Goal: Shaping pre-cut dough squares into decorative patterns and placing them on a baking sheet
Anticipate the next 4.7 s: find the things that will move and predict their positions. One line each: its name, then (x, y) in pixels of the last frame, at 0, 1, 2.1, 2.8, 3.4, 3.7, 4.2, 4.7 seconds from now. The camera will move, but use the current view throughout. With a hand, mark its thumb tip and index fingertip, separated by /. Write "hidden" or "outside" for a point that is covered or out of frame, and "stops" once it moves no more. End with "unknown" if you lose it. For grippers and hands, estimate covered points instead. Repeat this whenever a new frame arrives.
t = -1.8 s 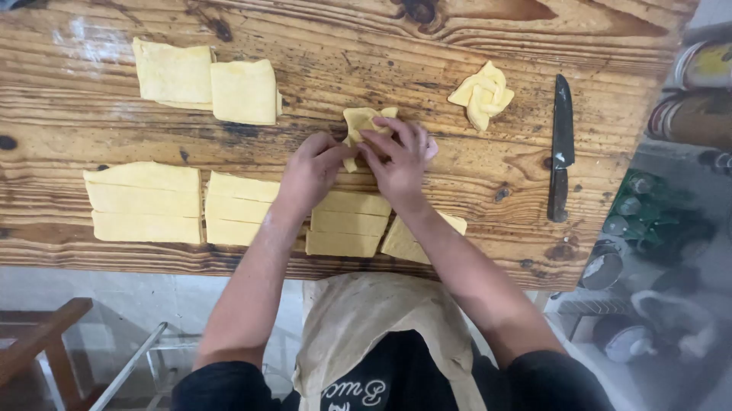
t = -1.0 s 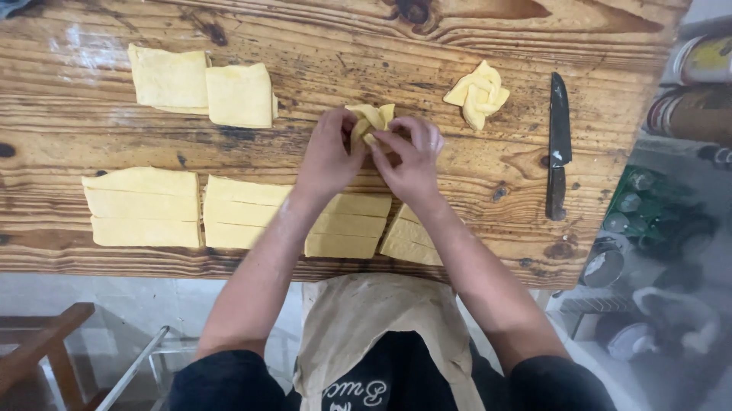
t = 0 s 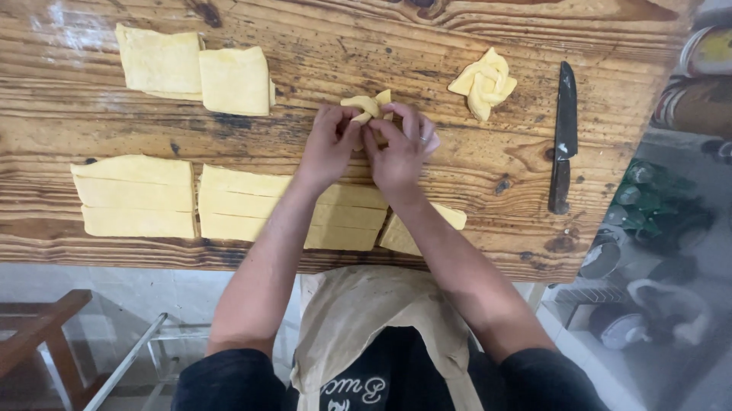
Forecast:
yellow pastry dough piece: (368, 111) (367, 117) (370, 86) stops
yellow pastry dough piece: (234, 80) (234, 80) (238, 85) (462, 202) (495, 171) (484, 170) (493, 166) (484, 177)
left hand: (356, 122)/(360, 117) (352, 158)/(367, 138) (247, 102)/(237, 69) (433, 249)/(436, 253) (493, 157)/(485, 147) (464, 157)/(471, 140) (470, 213)/(487, 195) (468, 180)/(473, 166)
right hand: (365, 127)/(370, 127) (392, 150)/(371, 134) (328, 151)/(357, 120) (471, 214)/(490, 191) (496, 163)/(513, 146) (497, 165)/(505, 148) (492, 215)/(490, 197) (496, 185)/(502, 171)

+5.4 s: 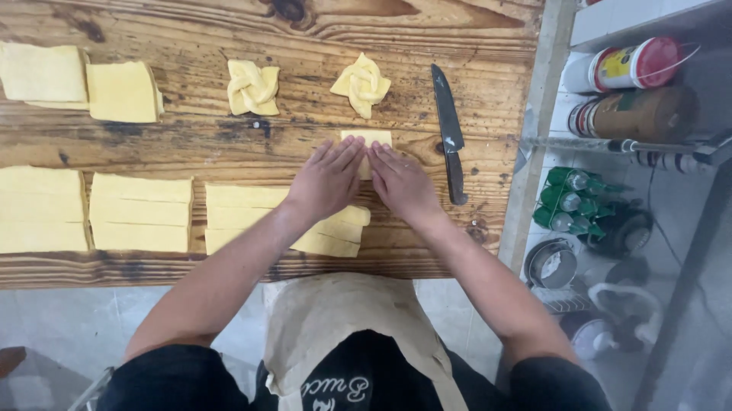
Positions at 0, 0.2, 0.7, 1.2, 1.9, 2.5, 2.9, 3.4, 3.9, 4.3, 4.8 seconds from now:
black-handled kitchen knife: (450, 134) (450, 134) (450, 134) (453, 148) (387, 187) (384, 207) (341, 191) (355, 217) (364, 175) (342, 153) (374, 172)
yellow pastry dough piece: (366, 151) (366, 156) (364, 142) (356, 148) (360, 148) (313, 151) (306, 151) (312, 162) (312, 134) (316, 131) (308, 132)
left hand: (360, 178)/(366, 149) (353, 157)/(355, 126) (358, 169)/(357, 168) (367, 176)/(372, 155) (361, 151)/(361, 123) (319, 160)/(299, 142) (307, 147)/(302, 120) (309, 158)/(305, 143) (299, 136)/(295, 112) (316, 135)/(308, 110) (305, 137)/(292, 108)
right hand: (372, 173)/(366, 152) (378, 149)/(376, 129) (385, 179)/(379, 165) (456, 176)/(457, 168) (396, 226)/(384, 185) (393, 245)/(384, 208) (353, 233)/(339, 193) (373, 262)/(355, 222) (379, 212)/(366, 177) (365, 185)/(344, 156) (393, 209)/(380, 173)

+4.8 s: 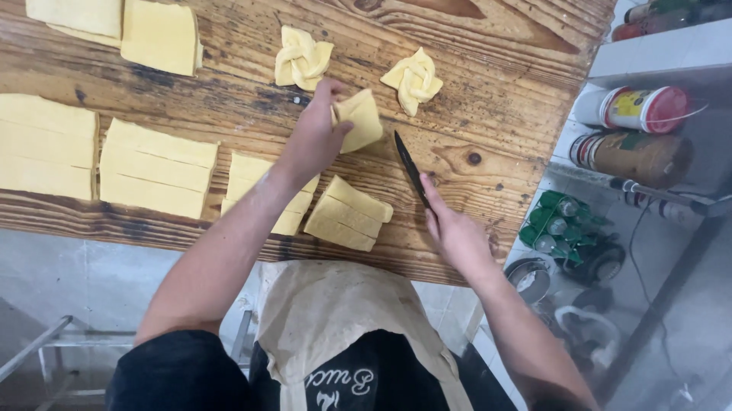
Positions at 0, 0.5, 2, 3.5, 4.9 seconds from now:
black-handled kitchen knife: (413, 174) (384, 147) (479, 164) stops
yellow pastry dough piece: (358, 121) (353, 118) (371, 144) (376, 144) (382, 142)
left hand: (354, 126)/(347, 92) (350, 118)/(341, 97) (348, 155)/(351, 150) (364, 145)/(362, 134) (358, 140)/(366, 134)
right hand: (430, 215)/(422, 176) (404, 185)/(388, 152) (368, 157)/(379, 147) (350, 171)/(384, 151) (374, 162)/(379, 153)

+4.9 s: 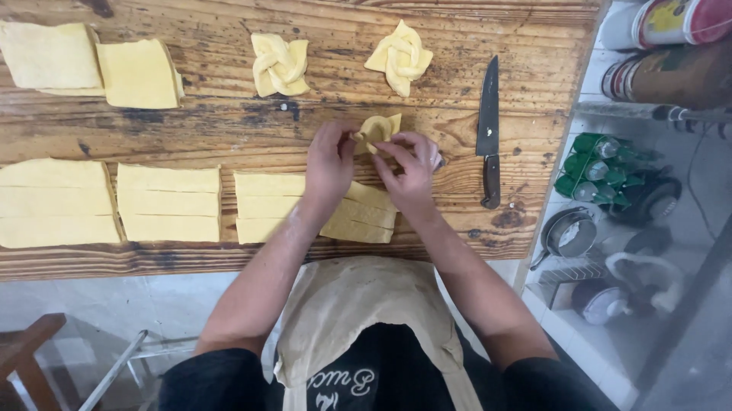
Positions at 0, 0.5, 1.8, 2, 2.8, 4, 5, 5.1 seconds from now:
yellow pastry dough piece: (377, 134) (372, 130) (380, 129) (383, 130) (385, 129) (384, 134) (306, 1) (306, 1)
yellow pastry dough piece: (138, 74) (138, 74) (138, 74) (138, 74) (138, 74) (138, 74) (148, 95) (159, 104)
left hand: (352, 136)/(358, 129) (348, 133)/(354, 125) (360, 125)/(364, 118) (372, 137)/(370, 117) (375, 139)/(371, 129) (383, 175)/(383, 157) (139, 91)/(123, 82) (156, 125)/(145, 93)
right hand: (373, 155)/(377, 145) (365, 153)/(368, 138) (393, 147)/(380, 142) (383, 157)/(385, 139) (385, 150)/(390, 140) (406, 156)/(394, 131) (397, 128)/(423, 85) (436, 152)/(464, 125)

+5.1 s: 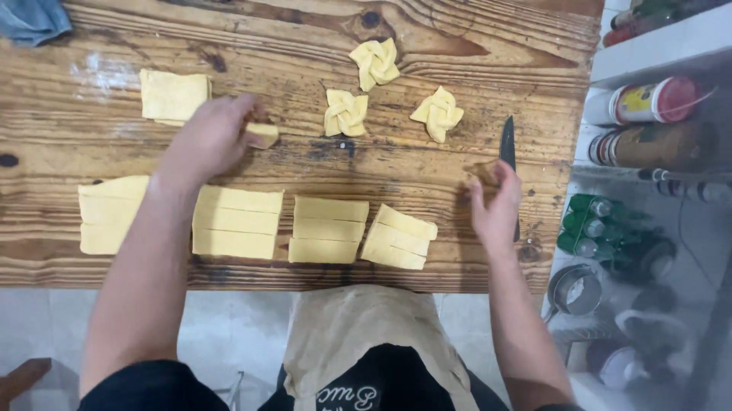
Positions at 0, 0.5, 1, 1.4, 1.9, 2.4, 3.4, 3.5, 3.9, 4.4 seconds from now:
black-handled kitchen knife: (509, 171) (503, 178) (486, 189) (461, 182) (420, 187) (418, 182) (400, 185) (402, 186) (454, 197) (429, 191)
yellow pastry dough piece: (256, 134) (398, 161) (395, 165) (390, 163) (387, 162) (389, 161) (373, 164) (374, 163) (401, 168) (389, 163)
left hand: (257, 147)/(255, 123) (404, 167)/(404, 138) (397, 168)/(390, 145) (388, 166)/(382, 140) (383, 169)/(379, 140) (387, 169)/(377, 141) (374, 169)/(363, 149) (369, 167)/(360, 148) (397, 173)/(388, 164) (386, 170)/(373, 157)
right hand: (473, 182)/(497, 160) (507, 217)/(518, 196) (504, 206)/(469, 194) (461, 211)/(463, 200) (444, 217)/(428, 190) (440, 216)/(421, 187) (425, 218)/(406, 188) (429, 220)/(407, 189) (473, 231)/(462, 199) (449, 227)/(436, 195)

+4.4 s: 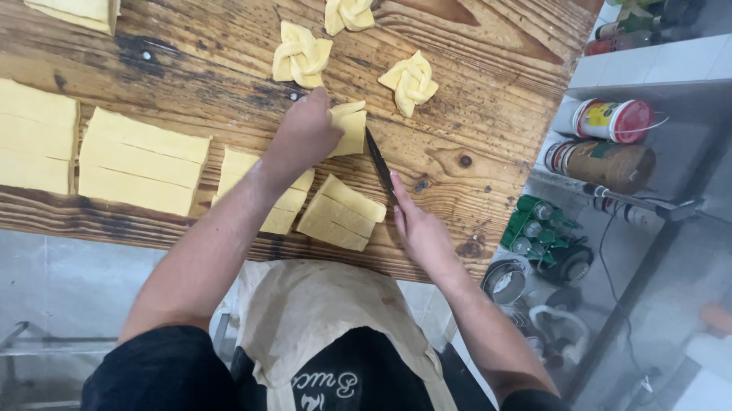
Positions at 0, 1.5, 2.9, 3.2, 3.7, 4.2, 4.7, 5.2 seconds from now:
black-handled kitchen knife: (382, 170) (391, 160) (475, 171) stops
yellow pastry dough piece: (344, 129) (358, 122) (364, 129) (363, 125) (367, 129) (373, 126) (365, 127) (358, 126)
left hand: (339, 137)/(327, 119) (350, 127)/(342, 103) (353, 132)/(345, 115) (333, 131)/(345, 132) (360, 125)/(360, 108) (362, 122)/(363, 109) (338, 127)/(350, 118) (335, 131)/(344, 131)
right hand: (396, 215)/(388, 177) (411, 201)/(399, 166) (358, 160)/(361, 148) (353, 142)/(363, 130) (359, 157)/(363, 149) (357, 152)/(366, 137) (350, 148)/(360, 137) (345, 144)/(355, 132)

